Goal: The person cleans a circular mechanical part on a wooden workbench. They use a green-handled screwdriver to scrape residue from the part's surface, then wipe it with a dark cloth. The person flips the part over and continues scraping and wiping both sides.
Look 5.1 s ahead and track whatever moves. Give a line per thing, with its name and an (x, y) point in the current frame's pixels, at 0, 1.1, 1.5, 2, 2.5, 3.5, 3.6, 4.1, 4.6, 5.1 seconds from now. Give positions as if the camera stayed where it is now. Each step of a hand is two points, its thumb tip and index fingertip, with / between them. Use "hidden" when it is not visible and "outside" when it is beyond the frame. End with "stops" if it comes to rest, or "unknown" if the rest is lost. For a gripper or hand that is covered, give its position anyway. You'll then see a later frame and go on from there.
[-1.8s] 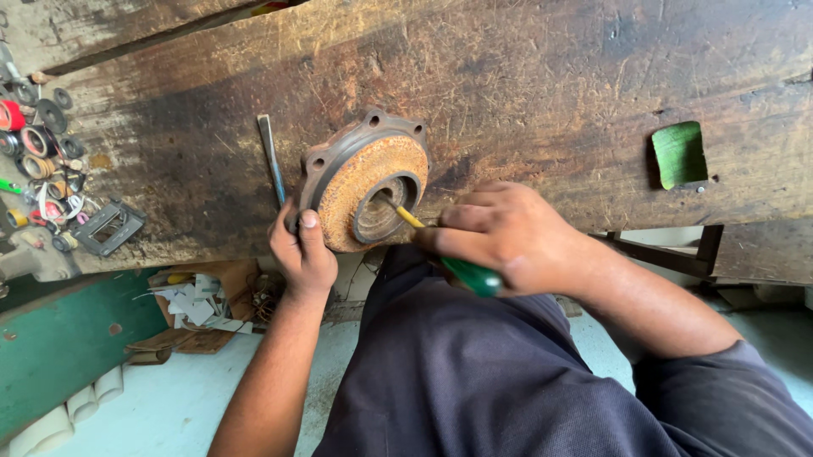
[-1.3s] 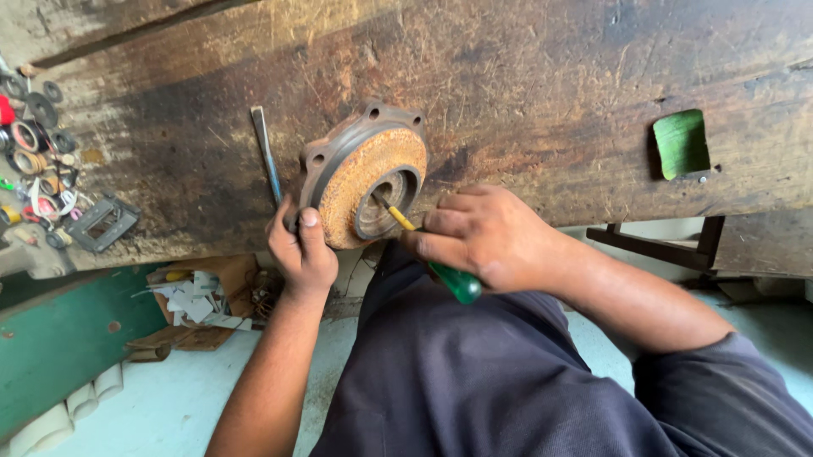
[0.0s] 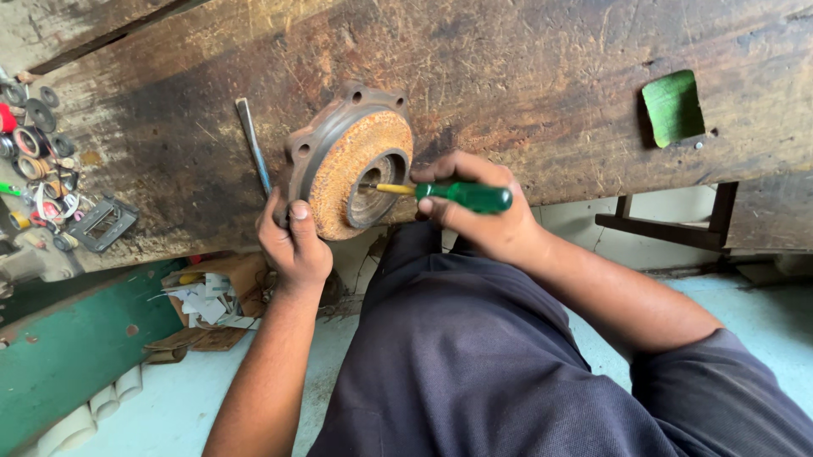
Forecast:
rusty round flanged metal housing: (349, 163) (344, 163) (352, 170) (342, 170) (345, 170) (351, 171) (352, 172) (347, 173) (339, 167) (323, 153)
green-handled screwdriver: (429, 192) (423, 216) (441, 203) (441, 210) (443, 197) (431, 235) (450, 206) (437, 231) (418, 231) (498, 193)
left hand: (300, 204)/(308, 184) (288, 203)/(297, 173) (306, 219)/(314, 194) (291, 218)/(299, 187) (297, 220)/(298, 180) (310, 227)/(309, 190) (312, 229)/(312, 194) (306, 231)/(298, 182) (287, 218)/(288, 171) (252, 187)/(269, 166)
right hand: (426, 206)/(419, 181) (413, 247)/(416, 210) (431, 230)/(437, 202) (428, 242)/(437, 210) (460, 195)/(440, 198) (410, 269)/(428, 233) (439, 222)/(445, 210) (416, 268)/(432, 229) (398, 262)/(404, 227) (474, 204)/(477, 186)

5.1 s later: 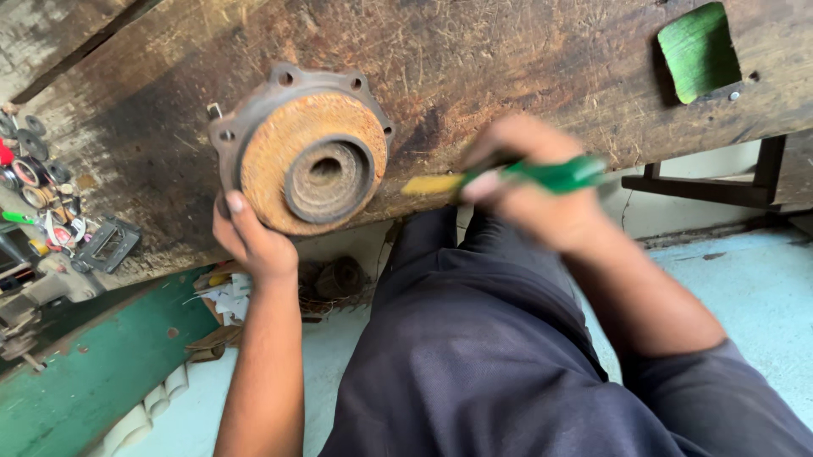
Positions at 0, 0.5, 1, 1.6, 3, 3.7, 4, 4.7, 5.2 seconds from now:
rusty round flanged metal housing: (305, 151) (314, 128) (310, 118) (363, 41) (336, 26) (316, 127) (334, 156) stops
green-handled screwdriver: (485, 182) (548, 159) (506, 148) (527, 54) (516, 49) stops
left hand: (232, 198)/(251, 171) (227, 144)/(258, 141) (224, 121)/(250, 106) outside outside (275, 164)/(274, 152) (310, 208)/(302, 191) (311, 220)/(301, 205) (318, 221)/(299, 204)
right hand: (463, 193)/(466, 172) (525, 178)/(543, 142) (488, 173)/(501, 131) (505, 150)/(512, 65) (358, 108)/(360, 58) (402, 153)/(382, 125) (428, 174)/(371, 147) (413, 170)/(361, 153) (412, 164)/(358, 153)

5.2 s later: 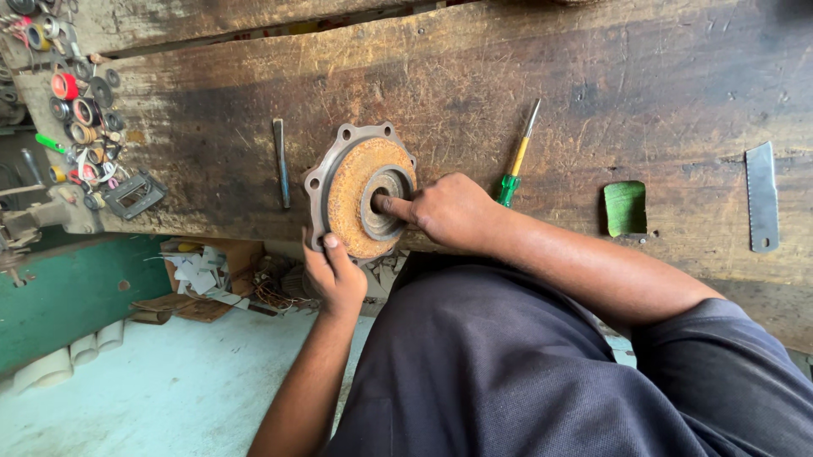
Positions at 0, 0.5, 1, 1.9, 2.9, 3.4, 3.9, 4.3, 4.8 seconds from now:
rusty round flanged metal housing: (362, 193) (364, 194) (364, 193) (365, 160) (365, 142) (376, 157) (390, 152) (380, 148) (368, 143)
dark frayed cloth: hidden hidden hidden outside outside outside (477, 153) (512, 155) (606, 93)
left hand: (332, 237)/(318, 218) (339, 240)/(328, 220) (338, 237)/(324, 218) (322, 186)/(314, 173) (329, 126)/(325, 111) (341, 169)/(339, 163) (359, 153)/(352, 156) (347, 135)/(347, 129) (326, 126)/(329, 126)
right hand: (418, 217)/(380, 196) (417, 219)/(381, 199) (413, 210)/(380, 197) (538, 194)/(530, 174) outside outside (423, 204)/(421, 158) (546, 93)/(523, 83) outside

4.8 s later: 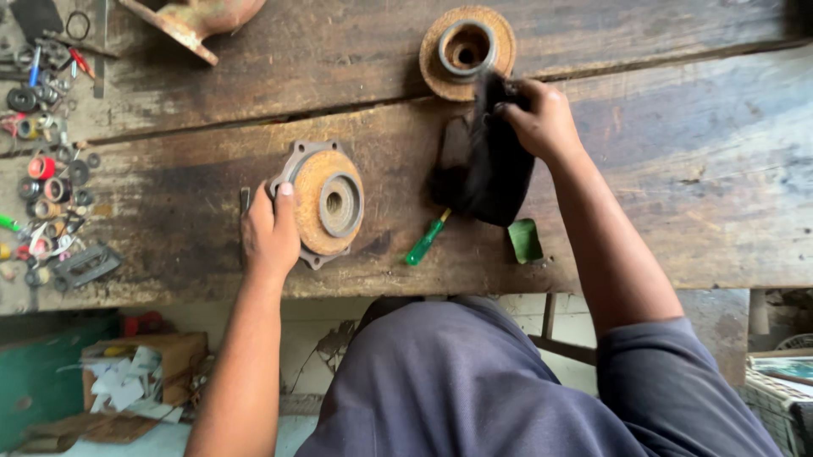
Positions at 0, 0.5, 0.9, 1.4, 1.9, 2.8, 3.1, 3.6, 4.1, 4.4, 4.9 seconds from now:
rusty round flanged metal housing: (321, 203) (333, 211) (320, 214) (316, 215) (337, 200) (347, 189) (350, 190) (351, 188) (347, 187) stops
dark frayed cloth: (489, 159) (540, 131) (572, 108) (634, 129) (644, 133) (462, 155) (484, 181) (595, 111) (507, 196) (492, 199) (507, 214)
left hand: (287, 188)/(290, 190) (306, 211)/(304, 215) (283, 211)/(281, 205) (277, 218)/(279, 218) (312, 190)/(307, 197) (333, 161)/(321, 163) (334, 167)/(322, 172) (337, 165)/(323, 171) (330, 165)/(321, 169) (330, 162)/(320, 172) (319, 160)/(314, 163)
right hand: (509, 106)/(511, 91) (631, 94)/(613, 67) (670, 28)/(658, 8) (644, 157)/(645, 130) (624, 184)/(635, 178) (442, 171)/(449, 158) (493, 185)/(501, 170) (678, 58)/(695, 48) (448, 275)/(437, 246) (527, 201)/(534, 182) (536, 287)/(526, 268)

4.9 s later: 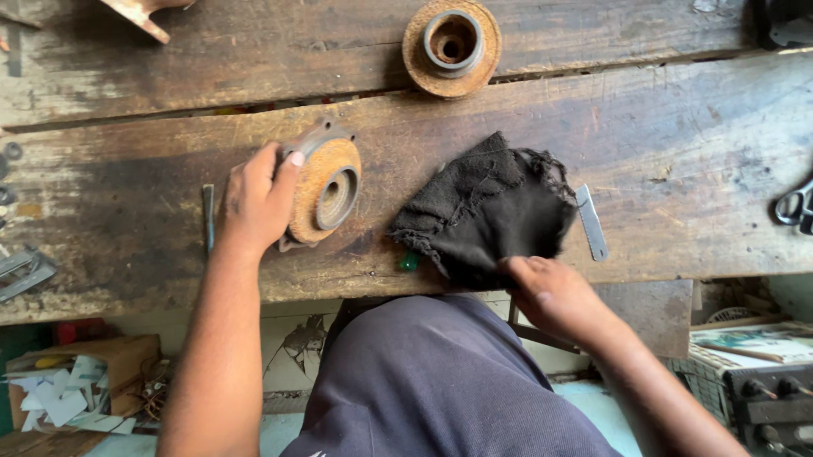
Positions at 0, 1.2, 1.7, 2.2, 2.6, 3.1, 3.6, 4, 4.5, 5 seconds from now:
rusty round flanged metal housing: (319, 185) (286, 206) (300, 189) (292, 191) (293, 191) (307, 177) (319, 176) (332, 177) (317, 190) (336, 186)
dark frayed cloth: (489, 213) (420, 169) (392, 170) (385, 168) (382, 166) (390, 171) (399, 167) (404, 160) (401, 180) (426, 203)
left hand: (294, 158)/(287, 160) (243, 194)/(245, 199) (269, 166)/(269, 172) (254, 168)/(255, 167) (257, 168)/(259, 182) (270, 145)/(266, 158) (286, 147)/(281, 161) (317, 151)/(303, 154) (293, 159)/(268, 110) (329, 183)/(306, 157)
right hand: (517, 285)/(506, 266) (364, 172)/(373, 155) (336, 239)/(325, 191) (340, 242)/(309, 195) (338, 235)/(312, 191) (371, 190)/(376, 160) (361, 232)/(341, 201) (368, 216)/(352, 199) (400, 186)/(403, 161) (447, 228)/(468, 205)

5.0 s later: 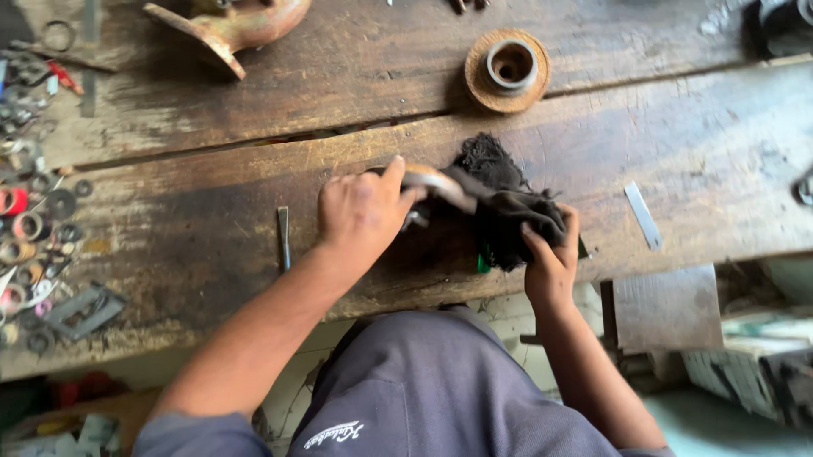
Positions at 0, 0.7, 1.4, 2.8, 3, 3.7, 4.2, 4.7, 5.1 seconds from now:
rusty round flanged metal housing: (426, 197) (424, 176) (426, 191) (389, 205) (382, 210) (388, 228) (366, 248) (366, 262) (379, 256)
dark frayed cloth: (508, 207) (463, 218) (452, 214) (514, 213) (576, 186) (610, 114) (624, 135) stops
left hand: (420, 194)/(394, 173) (418, 144)/(380, 141) (423, 169)/(396, 161) (376, 195)/(347, 206) (365, 211)/(335, 232) (377, 259)/(355, 285) (354, 290)/(325, 301) (358, 316)/(335, 320) (386, 288)/(343, 244)
right hand: (526, 229)/(542, 206) (402, 250)/(419, 228) (413, 243)/(408, 235) (573, 212)/(563, 174) (635, 186)/(631, 142) (603, 144)/(615, 124) (515, 245)/(516, 225) (423, 254)/(424, 193) (384, 254)/(382, 210)

